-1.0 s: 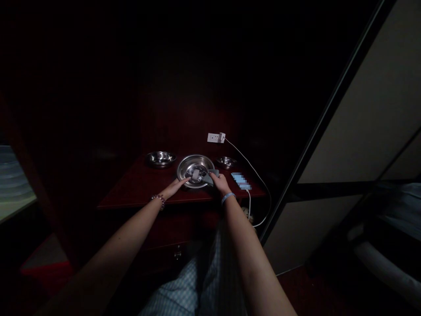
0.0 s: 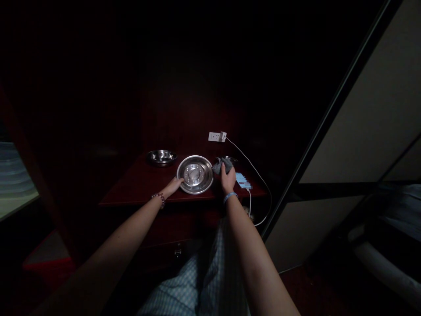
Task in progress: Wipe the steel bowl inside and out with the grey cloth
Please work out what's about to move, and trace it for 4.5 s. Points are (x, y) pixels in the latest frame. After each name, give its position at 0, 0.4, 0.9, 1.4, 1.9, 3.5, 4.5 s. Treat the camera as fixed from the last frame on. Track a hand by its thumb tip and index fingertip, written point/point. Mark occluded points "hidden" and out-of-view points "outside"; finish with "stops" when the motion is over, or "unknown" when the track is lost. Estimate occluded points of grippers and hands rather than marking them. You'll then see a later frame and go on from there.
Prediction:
grey cloth: (222, 165) (203, 172) (204, 170) (214, 163) (221, 160) (199, 178) (199, 176)
right hand: (223, 164)/(225, 162) (205, 177)/(201, 168) (205, 173)/(204, 163) (217, 164)/(218, 160) (221, 165)/(222, 158) (207, 175)/(204, 166) (194, 182)/(198, 175)

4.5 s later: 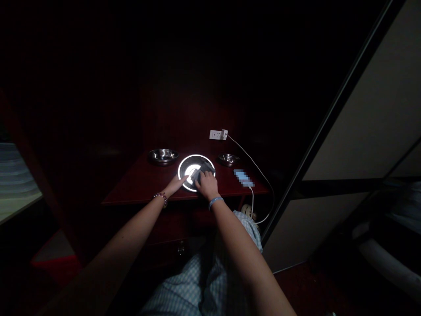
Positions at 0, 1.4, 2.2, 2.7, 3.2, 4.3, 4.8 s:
grey cloth: (201, 174) (199, 171) (199, 171) (193, 181) (195, 183) (192, 183) (191, 184)
right hand: (195, 180)/(200, 174) (197, 179)/(201, 174) (197, 183)/(199, 173) (200, 175)/(197, 175) (194, 172)/(194, 174) (191, 185)/(191, 183) (191, 185)/(189, 181)

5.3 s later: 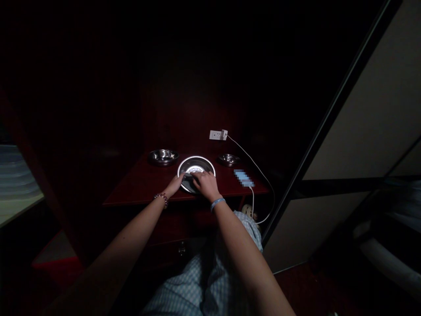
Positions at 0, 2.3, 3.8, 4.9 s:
left hand: (185, 171)/(189, 172) (191, 178)/(189, 169) (191, 179)/(188, 171) (187, 172)/(188, 172)

